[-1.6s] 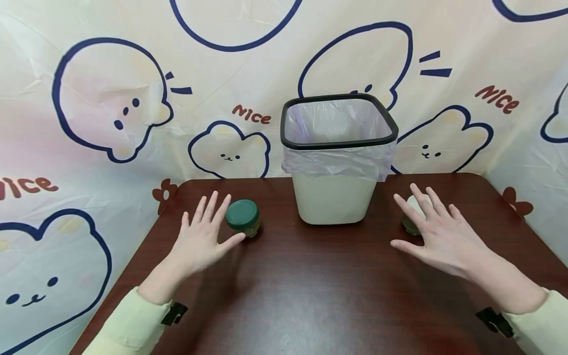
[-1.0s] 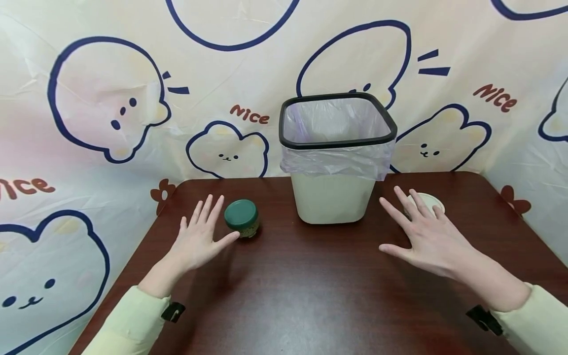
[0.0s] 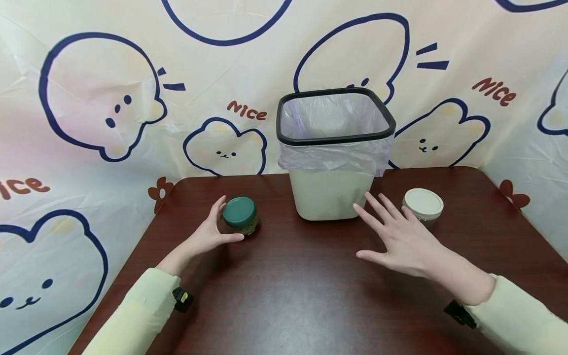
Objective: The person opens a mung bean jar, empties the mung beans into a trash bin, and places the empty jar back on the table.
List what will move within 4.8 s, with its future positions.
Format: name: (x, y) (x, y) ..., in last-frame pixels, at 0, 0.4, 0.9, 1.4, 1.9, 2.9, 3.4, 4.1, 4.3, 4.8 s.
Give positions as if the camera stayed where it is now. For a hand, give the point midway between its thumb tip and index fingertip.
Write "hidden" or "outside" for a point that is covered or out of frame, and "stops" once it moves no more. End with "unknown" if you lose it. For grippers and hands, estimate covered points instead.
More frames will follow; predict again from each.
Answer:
clear jar of mung beans: (242, 224) (242, 223) (242, 222) (244, 223) (247, 224) (274, 229) (276, 229) (281, 229) stops
green jar lid: (239, 211) (239, 211) (239, 211) (240, 211) (247, 212) (285, 219) (288, 218) (294, 219) stops
left hand: (227, 214) (231, 216) (235, 216) (236, 216) (243, 219) (276, 227) (279, 226) (285, 230) stops
right hand: (350, 229) (338, 231) (331, 227) (321, 220) (308, 214) (275, 211) (275, 214) (280, 217) stops

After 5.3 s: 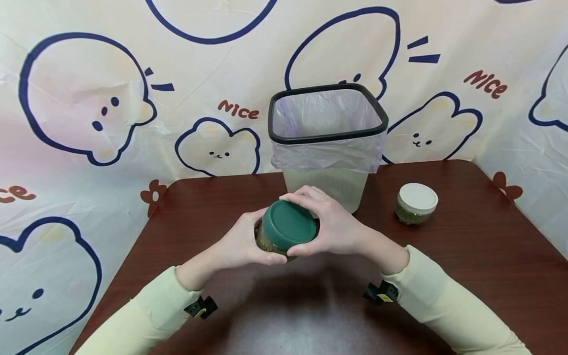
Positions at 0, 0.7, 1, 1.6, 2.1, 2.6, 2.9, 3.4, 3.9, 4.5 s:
right hand: (278, 227) (278, 217) (277, 219) (277, 224) (277, 213) (277, 220) (277, 223) (276, 215) (275, 221) (276, 227)

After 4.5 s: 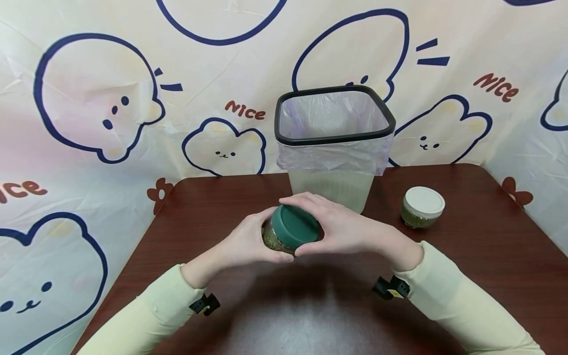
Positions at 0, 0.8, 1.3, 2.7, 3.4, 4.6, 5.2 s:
right hand: (281, 227) (283, 220) (284, 223) (282, 220) (280, 208) (284, 224) (283, 217)

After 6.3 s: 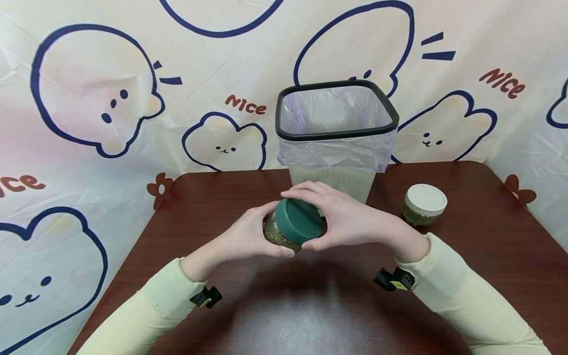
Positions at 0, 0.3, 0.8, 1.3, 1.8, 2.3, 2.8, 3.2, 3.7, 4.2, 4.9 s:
clear jar of mung beans: (283, 228) (283, 225) (281, 222) (279, 222) (275, 221) (277, 221) (277, 222) (276, 221) (276, 219) (273, 216) (273, 216)
green jar lid: (299, 220) (304, 216) (318, 212) (329, 222) (335, 250) (337, 257) (336, 255) stops
left hand: (289, 230) (287, 227) (283, 225) (279, 226) (274, 225) (276, 225) (276, 226) (276, 225) (275, 222) (272, 219) (272, 219)
right hand: (287, 221) (291, 217) (305, 213) (314, 223) (323, 248) (327, 255) (326, 258) (323, 252) (321, 231) (339, 169) (342, 133)

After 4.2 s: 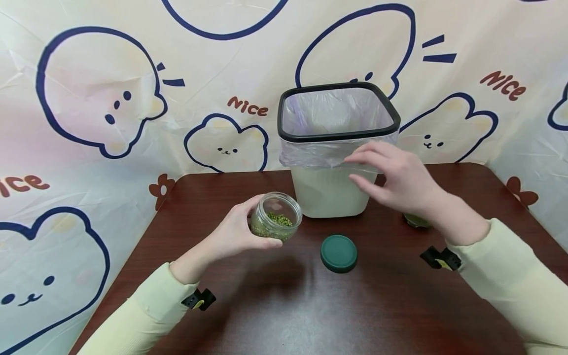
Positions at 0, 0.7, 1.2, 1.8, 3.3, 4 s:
clear jar of mung beans: (275, 217) (275, 216) (271, 213) (256, 193) (271, 66) (294, 61)
left hand: (274, 219) (274, 220) (270, 216) (257, 196) (272, 69) (292, 64)
right hand: (341, 170) (344, 134) (346, 143) (350, 144) stops

